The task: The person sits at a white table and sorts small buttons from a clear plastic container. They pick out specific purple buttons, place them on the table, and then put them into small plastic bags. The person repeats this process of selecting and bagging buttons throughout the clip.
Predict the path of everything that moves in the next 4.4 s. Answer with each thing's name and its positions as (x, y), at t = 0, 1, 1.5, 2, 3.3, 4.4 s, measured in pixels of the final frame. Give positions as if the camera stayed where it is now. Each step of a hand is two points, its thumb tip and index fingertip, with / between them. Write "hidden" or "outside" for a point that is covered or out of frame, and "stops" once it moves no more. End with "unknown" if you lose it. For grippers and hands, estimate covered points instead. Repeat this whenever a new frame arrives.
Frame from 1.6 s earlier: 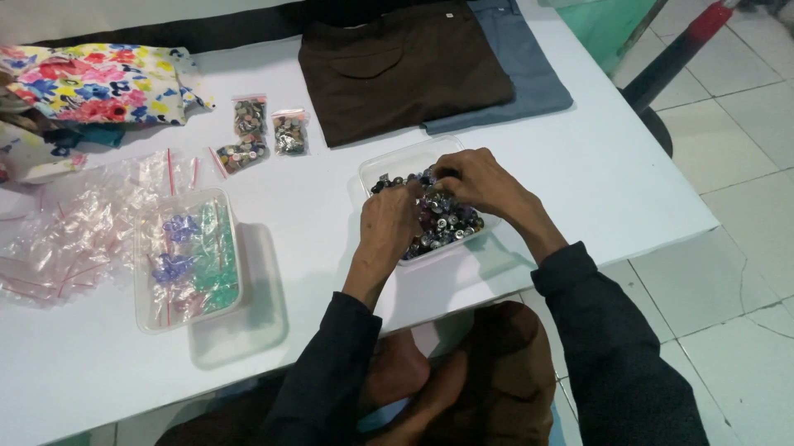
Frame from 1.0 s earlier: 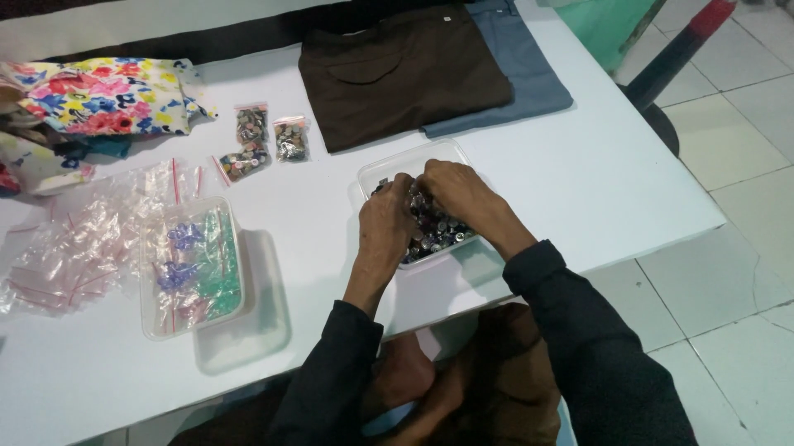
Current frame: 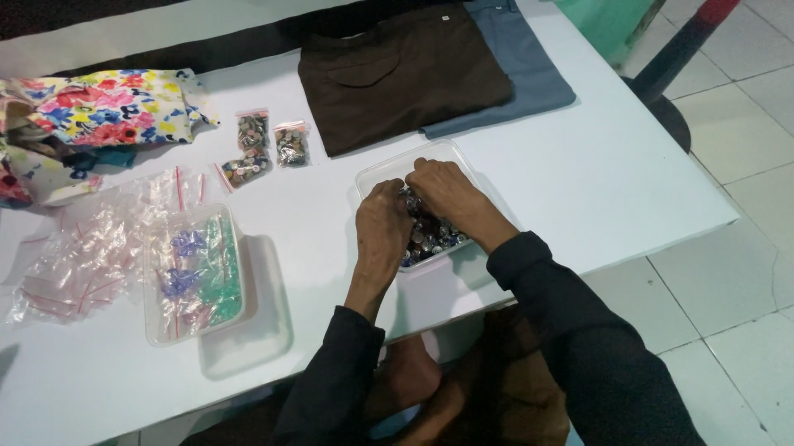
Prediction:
small purple buttons: hidden (415, 184) (421, 183) (424, 178) (321, 223) (324, 230)
left hand: (399, 201)/(402, 185) (409, 188)/(410, 175) (421, 192)/(420, 178) (424, 192)/(423, 180) (318, 233)/(313, 222) (312, 238)/(310, 225)
right hand: (424, 184)/(424, 185) (423, 185)/(412, 187) (423, 179)/(419, 195) (424, 173)/(423, 198) (316, 218)/(320, 227) (323, 225)/(316, 219)

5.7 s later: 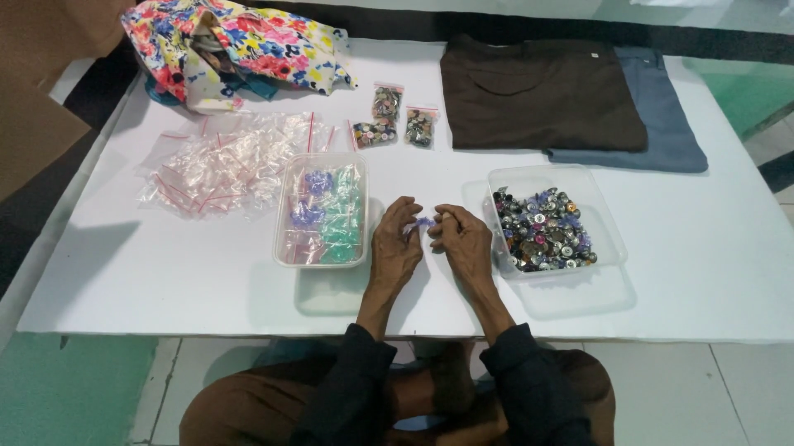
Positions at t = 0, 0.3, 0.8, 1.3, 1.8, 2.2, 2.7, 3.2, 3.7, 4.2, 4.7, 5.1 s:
left hand: (413, 229)/(421, 206) (419, 232)/(421, 210) (427, 227)/(425, 212) (472, 225)/(480, 215) (511, 237)/(522, 216) (519, 246)/(526, 242) (521, 246)/(525, 241) (519, 231)/(531, 218) (516, 226)/(528, 216) (517, 223)/(531, 216) (514, 215)/(531, 204) (511, 214)/(527, 203)
right hand: (447, 215)/(433, 210) (447, 217)/(435, 211) (454, 220)/(449, 208) (550, 197)/(536, 193) (543, 218)/(528, 213) (575, 220)/(559, 214) (551, 217)/(547, 211) (564, 205)/(554, 199) (554, 214)/(539, 212) (563, 221)/(552, 217) (558, 220)/(550, 215) (528, 208)/(522, 206)

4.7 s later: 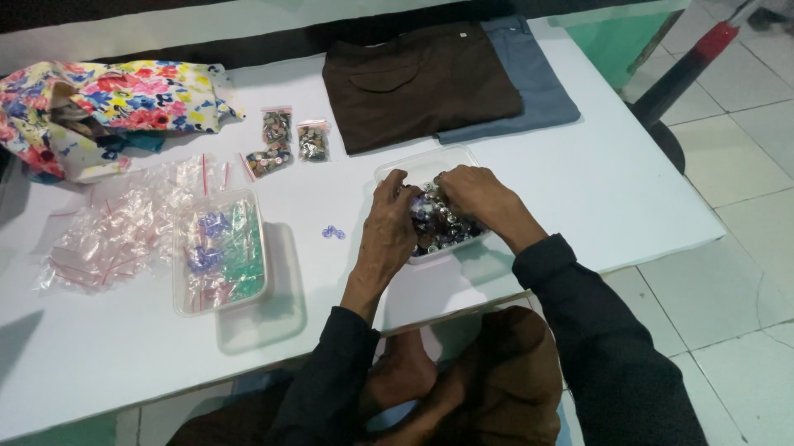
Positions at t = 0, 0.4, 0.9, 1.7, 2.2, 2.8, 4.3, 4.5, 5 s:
left hand: (407, 208)/(419, 194) (404, 208)/(415, 193) (402, 209)/(415, 193) (411, 212)/(421, 212) (417, 197)/(421, 193) (417, 188)/(417, 175) (423, 193)/(419, 175) (408, 193)/(405, 176) (403, 194)/(403, 180)
right hand: (459, 199)/(452, 197) (431, 195)/(425, 194) (424, 197)/(424, 199) (449, 192)/(437, 192) (442, 200)/(432, 198) (424, 185)/(423, 178) (431, 184)/(424, 181) (419, 190)/(412, 184) (417, 185)/(408, 182)

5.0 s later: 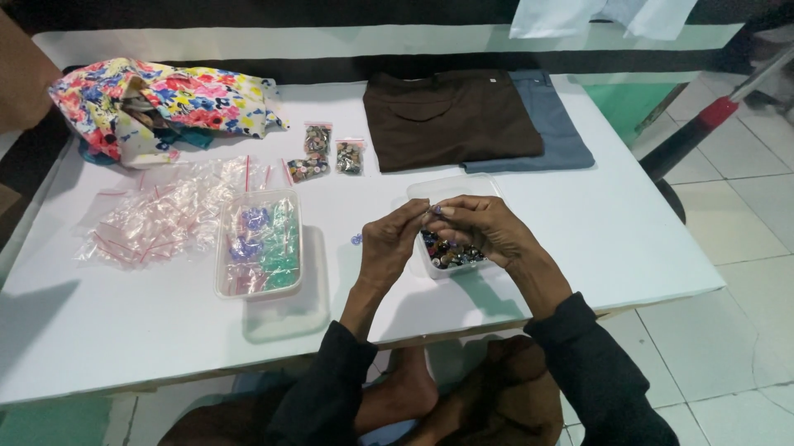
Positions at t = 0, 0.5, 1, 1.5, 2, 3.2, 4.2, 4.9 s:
small purple buttons: (435, 211) (384, 231) (349, 234) (351, 235) (358, 237) stops
left hand: (428, 217)/(430, 204) (365, 220)/(364, 211) (347, 239)/(348, 235) (347, 241)/(341, 222) (349, 242)/(346, 222) (349, 239)/(350, 222) (349, 240)/(343, 216) (348, 242)/(348, 216)
right hand: (443, 211)/(433, 207) (384, 233)/(380, 222) (356, 238)/(353, 232) (360, 246)/(367, 217) (360, 246)/(371, 217) (358, 238)/(360, 217) (357, 236)/(361, 214) (355, 237)/(357, 211)

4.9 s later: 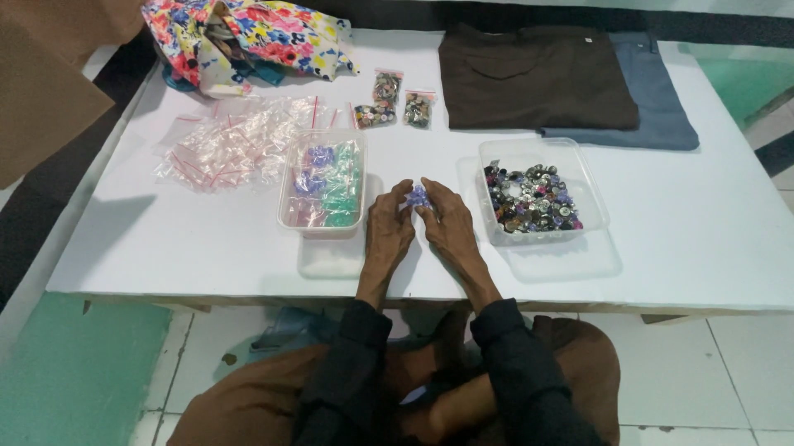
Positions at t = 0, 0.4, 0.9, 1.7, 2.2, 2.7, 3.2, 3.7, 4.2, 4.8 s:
left hand: (407, 211)/(411, 183) (402, 211)/(408, 183) (406, 214)/(414, 190) (407, 216)/(415, 189) (409, 220)/(419, 195) (411, 221)/(417, 196) (481, 202)/(496, 183) (487, 191)/(496, 182) (480, 196)/(497, 191) (478, 197)/(488, 201)
right hand: (416, 206)/(421, 179) (416, 207)/(422, 181) (415, 215)/(417, 193) (417, 212)/(423, 191) (424, 218)/(422, 201) (425, 221)/(426, 204) (507, 209)/(496, 202) (531, 196)/(524, 186) (527, 215)/(524, 207) (527, 200)/(521, 202)

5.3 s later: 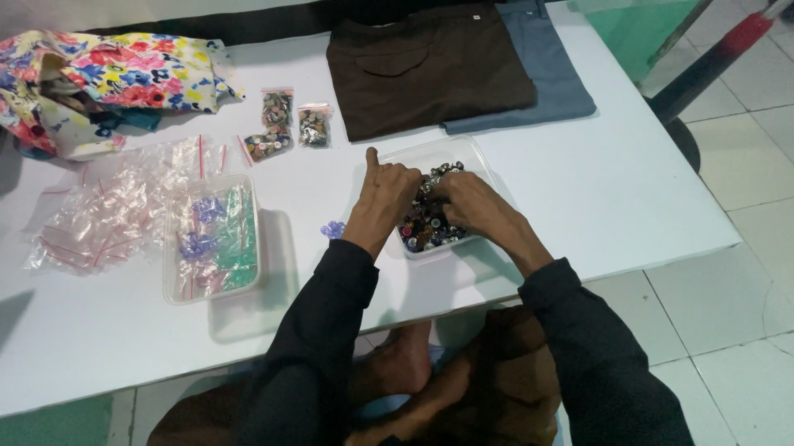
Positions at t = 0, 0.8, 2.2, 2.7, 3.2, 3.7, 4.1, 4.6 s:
small purple buttons: hidden hidden (432, 180) (433, 181) (430, 182) (430, 176) (437, 183) (335, 221)
left hand: (399, 189)/(407, 192) (407, 187)/(413, 183) (428, 186)/(431, 172) (428, 187)/(428, 173) (427, 187)/(428, 175) (427, 189)/(424, 174) (421, 191)/(425, 178) (333, 222)/(324, 212)
right hand: (447, 204)/(440, 203) (441, 190)/(433, 186) (437, 176)/(428, 176) (450, 147)/(430, 169) (435, 184)/(428, 166) (436, 186)/(432, 169) (443, 189)/(439, 174) (345, 229)/(333, 223)

